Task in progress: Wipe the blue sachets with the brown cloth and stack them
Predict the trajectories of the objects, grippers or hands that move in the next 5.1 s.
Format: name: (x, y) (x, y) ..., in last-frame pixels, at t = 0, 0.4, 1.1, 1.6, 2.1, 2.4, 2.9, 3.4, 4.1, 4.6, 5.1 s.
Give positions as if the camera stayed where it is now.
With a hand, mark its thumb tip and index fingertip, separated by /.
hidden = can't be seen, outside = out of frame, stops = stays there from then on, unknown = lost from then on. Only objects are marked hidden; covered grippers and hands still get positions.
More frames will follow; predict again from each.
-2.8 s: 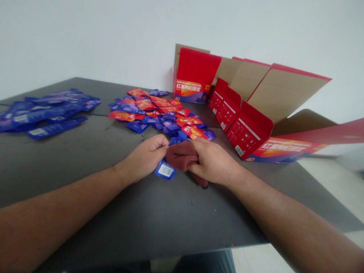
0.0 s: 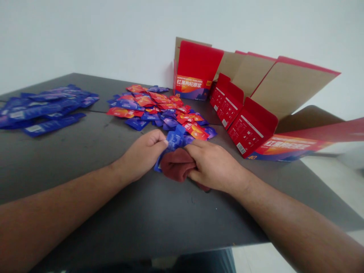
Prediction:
brown cloth: (178, 165) (176, 174) (183, 158) (207, 131) (195, 143) (193, 144) (192, 147) (190, 149) (194, 141) (212, 126) (211, 127)
blue sachet: (170, 148) (169, 148) (168, 163) (175, 148) (141, 118) (102, 108) (43, 69) (52, 91) hidden hidden hidden
left hand: (168, 142)/(164, 149) (167, 140)/(163, 145) (170, 145)/(166, 150) (169, 139)/(165, 141) (136, 111)/(134, 115) (90, 99)/(92, 103) (27, 65)/(14, 65) (54, 97)/(44, 104) (124, 121)/(126, 122) (165, 120)/(163, 119) (167, 117)/(164, 117)
right hand: (188, 167)/(188, 160) (188, 172)/(184, 165) (192, 159)/(191, 152) (202, 127)/(201, 124) (192, 143)/(190, 136) (191, 144)/(187, 134) (191, 147)/(186, 139) (189, 149)/(183, 143) (195, 142)/(191, 135) (209, 123)/(209, 120) (209, 126)/(209, 121)

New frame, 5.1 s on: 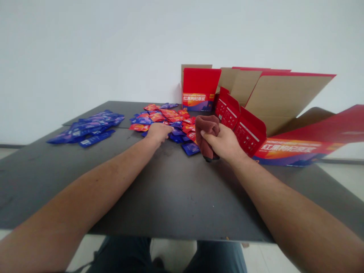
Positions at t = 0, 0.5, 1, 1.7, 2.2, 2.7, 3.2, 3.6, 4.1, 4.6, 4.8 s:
brown cloth: (206, 134) (200, 138) (190, 148) (180, 162) (186, 152) (183, 160) (186, 153) (182, 158) (175, 170) (175, 172) (180, 161)
blue sachet: (174, 134) (162, 138) (175, 156) (170, 167) (172, 164) (170, 168) (172, 165) (170, 164) (175, 152) (175, 153) (170, 164)
left hand: (173, 129)/(171, 129) (161, 136)/(159, 130) (174, 145)/(172, 148) (173, 153)/(170, 155) (171, 152)/(169, 154) (172, 154)/(169, 155) (172, 152)/(169, 154) (171, 151)/(169, 153) stops
right hand: (204, 133)/(205, 129) (198, 139)/(197, 131) (194, 152)/(192, 145) (188, 163)/(187, 159) (190, 158)/(190, 153) (191, 159)/(189, 155) (190, 159)/(189, 155) (189, 163)/(187, 159) (184, 169)/(182, 164) (185, 169)/(182, 165) (189, 164)/(187, 159)

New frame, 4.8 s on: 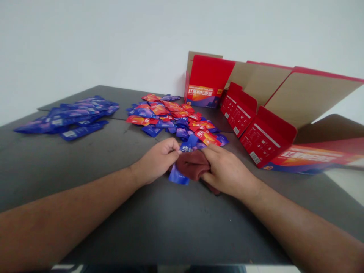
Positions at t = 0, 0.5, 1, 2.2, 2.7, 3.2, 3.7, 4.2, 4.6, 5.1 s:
brown cloth: (193, 165) (194, 165) (202, 152) (196, 162) (200, 155) (192, 168) (188, 177) (189, 174) (188, 176) (196, 160)
blue sachet: (181, 169) (180, 172) (183, 167) (181, 170) (182, 168) (180, 163) (184, 157) (184, 155) (184, 155) (181, 166)
right hand: (203, 170)/(201, 164) (205, 166)/(203, 160) (207, 158)/(205, 152) (205, 164)/(204, 158) (206, 163)/(204, 157) (203, 171)/(201, 165) (199, 177)/(196, 170) (200, 174)/(198, 168) (201, 175)/(198, 168) (203, 168)/(203, 162)

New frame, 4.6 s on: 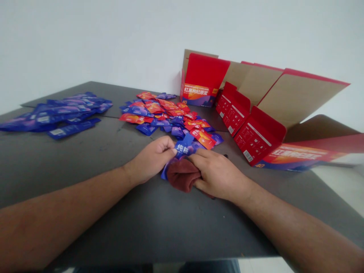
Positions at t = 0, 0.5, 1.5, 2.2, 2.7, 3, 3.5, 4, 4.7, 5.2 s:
brown cloth: (183, 174) (190, 159) (183, 174) (191, 162) (182, 186) (205, 144) (215, 149) (207, 163) (208, 156) (209, 151)
blue sachet: (179, 154) (175, 165) (177, 153) (175, 172) (180, 160) (181, 167) (174, 160) (169, 167) (182, 166) (180, 164)
left hand: (177, 150)/(173, 154) (175, 150)/(173, 154) (176, 149)/(171, 150) (179, 156)/(175, 158) (179, 154)/(174, 156) (179, 156)/(174, 157) (180, 153)/(176, 155) (182, 155)/(186, 168) (181, 154)/(176, 161) (179, 153)/(174, 157)
right hand: (196, 173)/(193, 166) (198, 167)/(197, 161) (194, 175)/(192, 168) (200, 164)/(198, 157) (192, 183)/(188, 175) (205, 147)/(205, 141) (212, 142)/(206, 137) (204, 166)/(199, 158) (201, 152)/(197, 147) (202, 149)/(200, 145)

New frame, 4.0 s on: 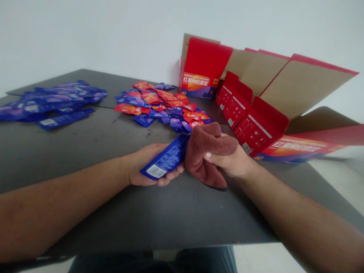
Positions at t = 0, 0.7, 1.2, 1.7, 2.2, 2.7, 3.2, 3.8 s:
brown cloth: (207, 153) (208, 147) (209, 142) (200, 142) (197, 143) (189, 151) (189, 150) (184, 158)
blue sachet: (167, 159) (180, 157) (179, 155) (179, 157) (179, 158) (176, 158) (176, 157) (174, 155)
left hand: (181, 146)/(184, 159) (180, 145)/(174, 152) (177, 144)/(172, 149) (178, 147)/(173, 148) (179, 146)/(174, 148) (178, 145)/(173, 145) stops
right hand: (203, 156)/(198, 149) (201, 142)/(196, 138) (201, 140)/(200, 136) (202, 146)/(197, 135) (205, 149)/(204, 143) (198, 156)/(197, 150) (196, 156)/(196, 151) (194, 162)/(191, 155)

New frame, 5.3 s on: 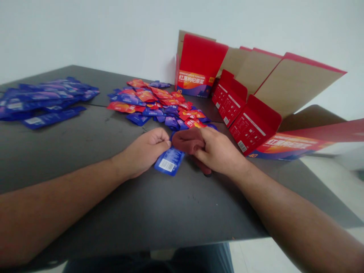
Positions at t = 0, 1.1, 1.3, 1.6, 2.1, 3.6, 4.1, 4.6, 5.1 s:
brown cloth: (189, 143) (187, 146) (180, 160) (177, 164) (175, 168) (184, 150) (183, 153) (180, 165) (180, 167)
blue sachet: (171, 157) (170, 158) (171, 150) (172, 147) (172, 147) (170, 156) (168, 157) (172, 147) (172, 145)
right hand: (196, 147)/(191, 139) (194, 153)/(190, 146) (192, 161)/(189, 155) (190, 161)/(188, 155) (188, 165)/(186, 158) (193, 157)/(192, 150) (193, 160)/(191, 153) (192, 164)/(188, 158) (192, 165)/(189, 160)

